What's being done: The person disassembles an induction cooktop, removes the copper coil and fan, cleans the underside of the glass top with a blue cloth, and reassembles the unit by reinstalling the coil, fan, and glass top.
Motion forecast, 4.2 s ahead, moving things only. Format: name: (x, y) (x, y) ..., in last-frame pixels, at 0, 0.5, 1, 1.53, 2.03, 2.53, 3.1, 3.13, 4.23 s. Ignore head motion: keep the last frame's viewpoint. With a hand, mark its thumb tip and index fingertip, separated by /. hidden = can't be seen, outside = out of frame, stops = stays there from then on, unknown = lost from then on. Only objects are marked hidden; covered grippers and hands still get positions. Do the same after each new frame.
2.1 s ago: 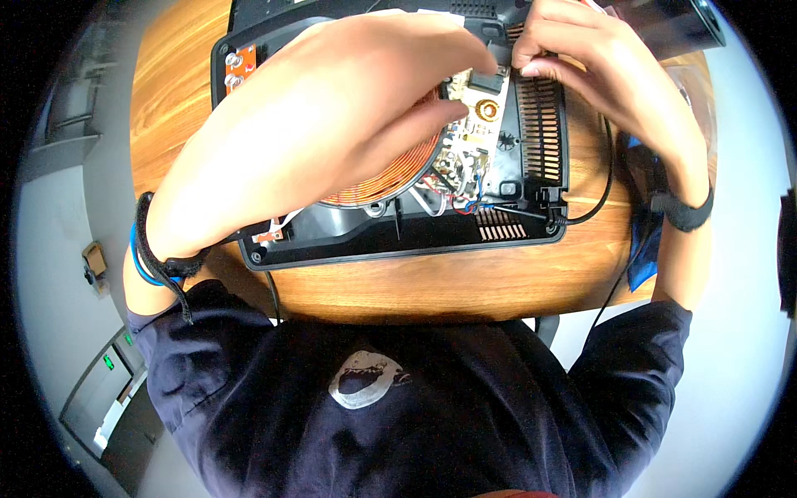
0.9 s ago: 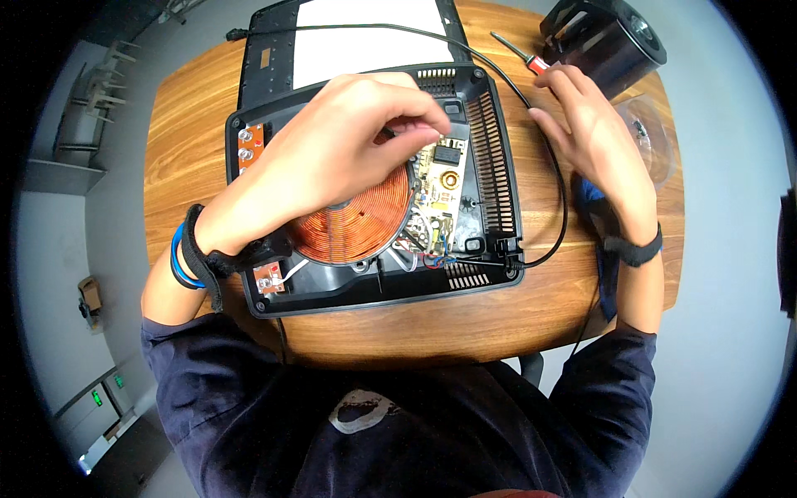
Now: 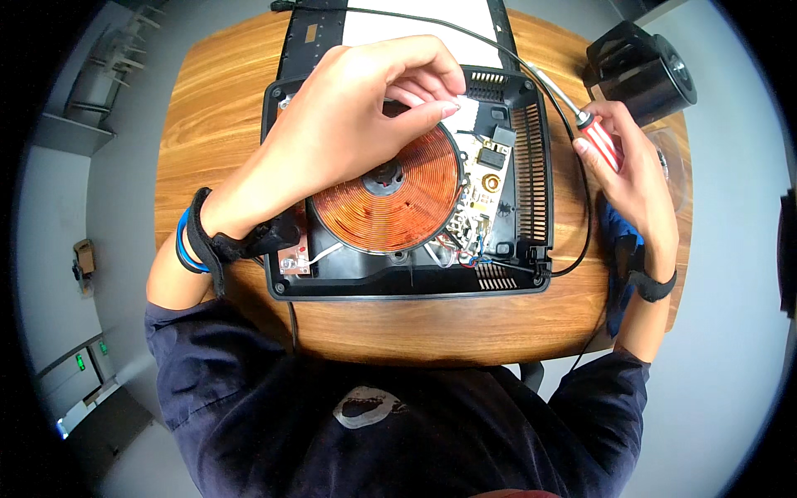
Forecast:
red and white striped screwdriver: (590, 128) (564, 170) (568, 166) (571, 162) (565, 162) (576, 163) (594, 166) (594, 166) (587, 163)
small metal screw: (458, 101) (475, 123) (476, 115) (481, 111) (478, 116) (486, 117) (503, 130) stops
left hand: (448, 114)/(453, 93) (463, 123)/(468, 103) (466, 120)/(470, 102) (470, 120)/(475, 101) (467, 121)/(477, 102) (462, 132)/(473, 102) (421, 256)/(486, 231) (426, 251)/(487, 229) (441, 243)/(485, 216)
right hand: (579, 146)/(589, 116) (552, 190)/(557, 152) (555, 186)/(559, 149) (557, 184)/(561, 148) (554, 185)/(559, 151) (570, 180)/(570, 146) (593, 179)/(593, 150) stops

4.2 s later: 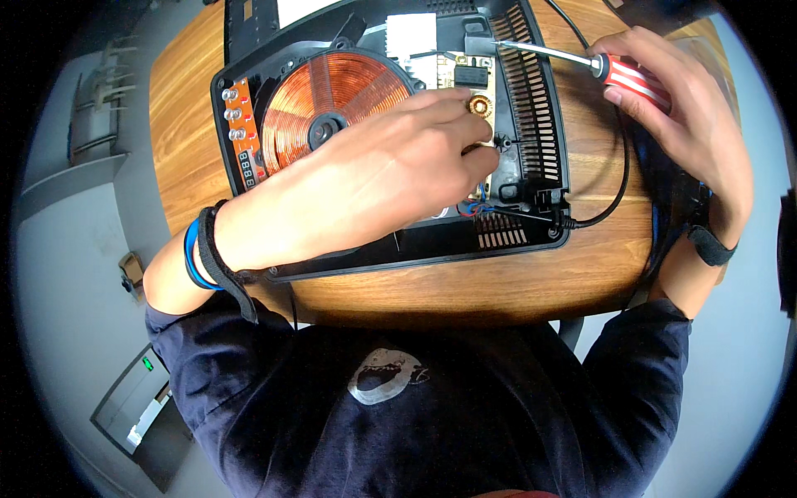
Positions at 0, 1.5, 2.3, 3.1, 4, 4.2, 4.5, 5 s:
red and white striped screwdriver: (609, 70) (577, 183) (569, 190) (539, 198) (540, 197) (534, 201) (525, 205) (504, 215)
left hand: (435, 193)/(485, 153) (434, 196)/(480, 156) (440, 197)/(476, 160) (440, 196)/(486, 156) (440, 195)/(486, 156) (439, 195)/(486, 157) (439, 195)/(490, 153) (455, 187)/(484, 160)
right hand: (621, 91)/(611, 52) (615, 195)/(592, 158) (609, 204)/(584, 166) (601, 208)/(569, 183) (613, 209)/(582, 188) (593, 219)/(568, 195) (563, 231)/(545, 199) (556, 249)/(539, 187)

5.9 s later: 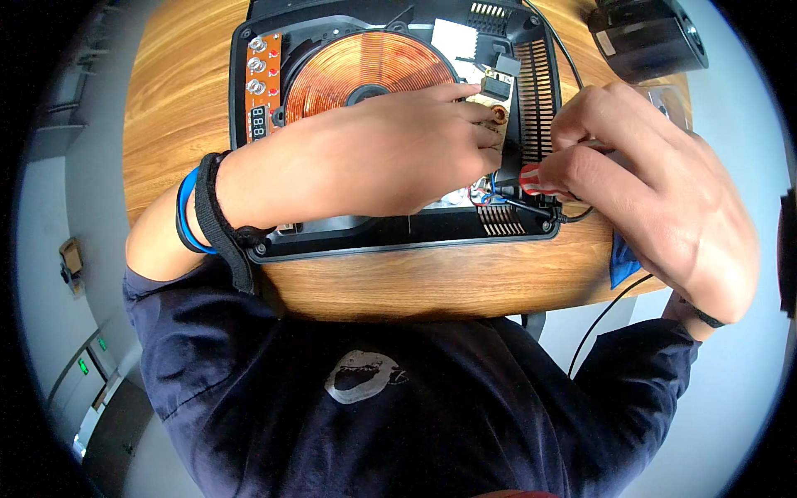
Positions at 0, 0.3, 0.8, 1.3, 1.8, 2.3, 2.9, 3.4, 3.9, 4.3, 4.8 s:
red and white striped screwdriver: (532, 179) (548, 183) (550, 178) (558, 184) (566, 190) (614, 147) (607, 81) (590, 75) stops
left hand: (443, 170)/(489, 159) (439, 173)/(495, 160) (429, 184)/(499, 160) (424, 185)/(494, 162) (425, 188)/(499, 162) (419, 189)/(502, 160) (357, 152)/(417, 72) (320, 177)/(404, 82) (299, 184)/(405, 97) stops
right hand: (569, 191)/(568, 143) (570, 194)/(574, 145) (568, 205)/(570, 145) (581, 201)/(584, 155) (595, 214)/(593, 162) (659, 188)/(685, 156) (623, 115)/(639, 106) (596, 115)/(605, 91) (591, 131)/(595, 100) stops

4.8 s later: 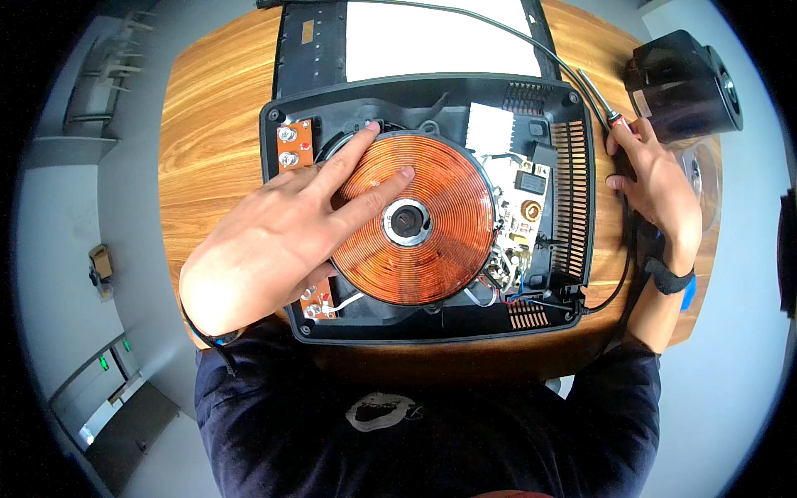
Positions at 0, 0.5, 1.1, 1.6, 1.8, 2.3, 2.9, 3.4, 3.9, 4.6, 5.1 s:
round copper induction coil: (406, 222) (406, 222) (406, 222) (406, 222) (406, 222) (406, 219) (412, 222) (438, 228) (444, 235) (433, 244) (433, 246)
left hand: (302, 264)/(401, 176) (303, 269)/(402, 175) (310, 277)/(403, 178) (310, 274)/(404, 176) (309, 276)/(403, 175) (311, 278)/(407, 176) (318, 277)/(405, 185) (352, 299)/(404, 209) (358, 338)/(374, 242) (347, 348)/(361, 267) (351, 352)/(359, 267)
right hand: (616, 182)/(620, 149) (615, 182)/(621, 150) (582, 205)/(567, 151) (581, 212)/(556, 169) (578, 214)/(554, 173) (579, 212)/(557, 172) (579, 211)/(558, 172) (578, 212)/(557, 171) (572, 209)/(549, 168) (559, 210)/(540, 166) (564, 201)/(551, 162)

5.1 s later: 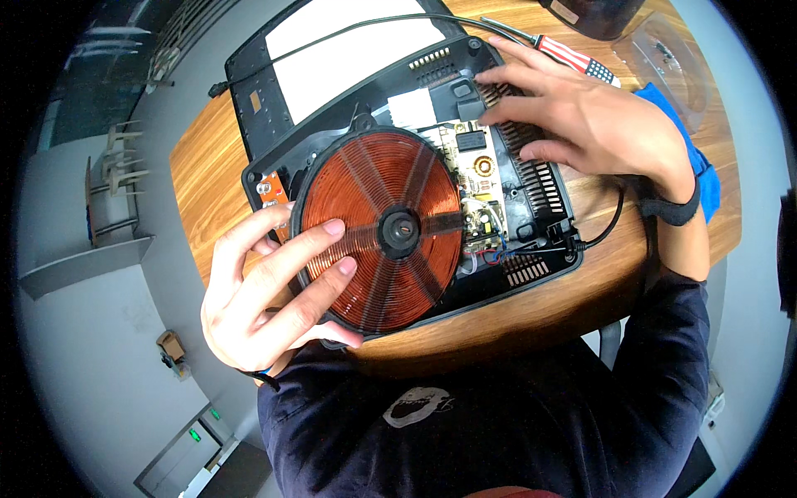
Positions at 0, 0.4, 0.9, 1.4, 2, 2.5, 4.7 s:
round copper induction coil: (395, 230) (393, 226) (393, 223) (393, 222) (391, 221) (395, 209) (406, 211)
left hand: (360, 338)/(340, 266) (355, 335)/(334, 258) (353, 330)/(327, 248) (349, 329)/(326, 247) (347, 325)/(322, 244) (338, 307)/(323, 231) (338, 288)/(347, 231)
right hand: (529, 145)/(497, 114) (524, 217)/(496, 197) (522, 212)/(501, 198) (521, 211)/(508, 196) (538, 215)/(511, 193) (536, 202)/(504, 181) (543, 154)/(512, 148)

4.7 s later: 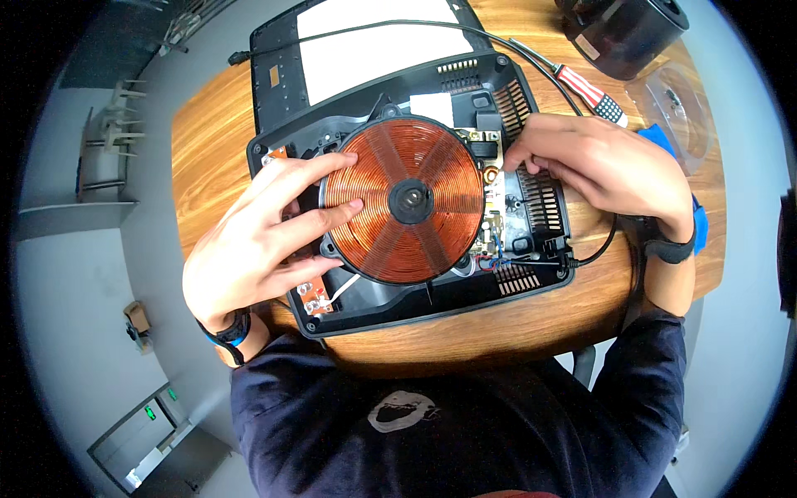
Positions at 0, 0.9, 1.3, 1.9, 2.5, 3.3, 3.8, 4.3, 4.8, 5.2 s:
round copper induction coil: (408, 200) (477, 214) (522, 175) (540, 202) (541, 196) (534, 161) (511, 163) (495, 162) (494, 162) (485, 171)
circuit board with heat sink: (487, 178) (440, 240) (455, 183) (448, 180) (429, 183) (438, 183) (437, 186) (437, 186) (437, 186) hidden
left hand: (328, 268)/(348, 211) (435, 224)/(479, 207) (368, 220)/(411, 144) (346, 254)/(365, 204) (346, 258)/(368, 204) (341, 255)/(365, 201) (340, 261)/(363, 205) unknown
right hand: (545, 167)/(518, 158) (506, 187)/(463, 49) (542, 180)/(529, 99) (571, 172)/(607, 153) (571, 178)/(629, 169) (571, 156)/(619, 156) (567, 147)/(561, 143) (566, 168)/(546, 156) (578, 165)/(563, 155) (575, 174)/(569, 158)

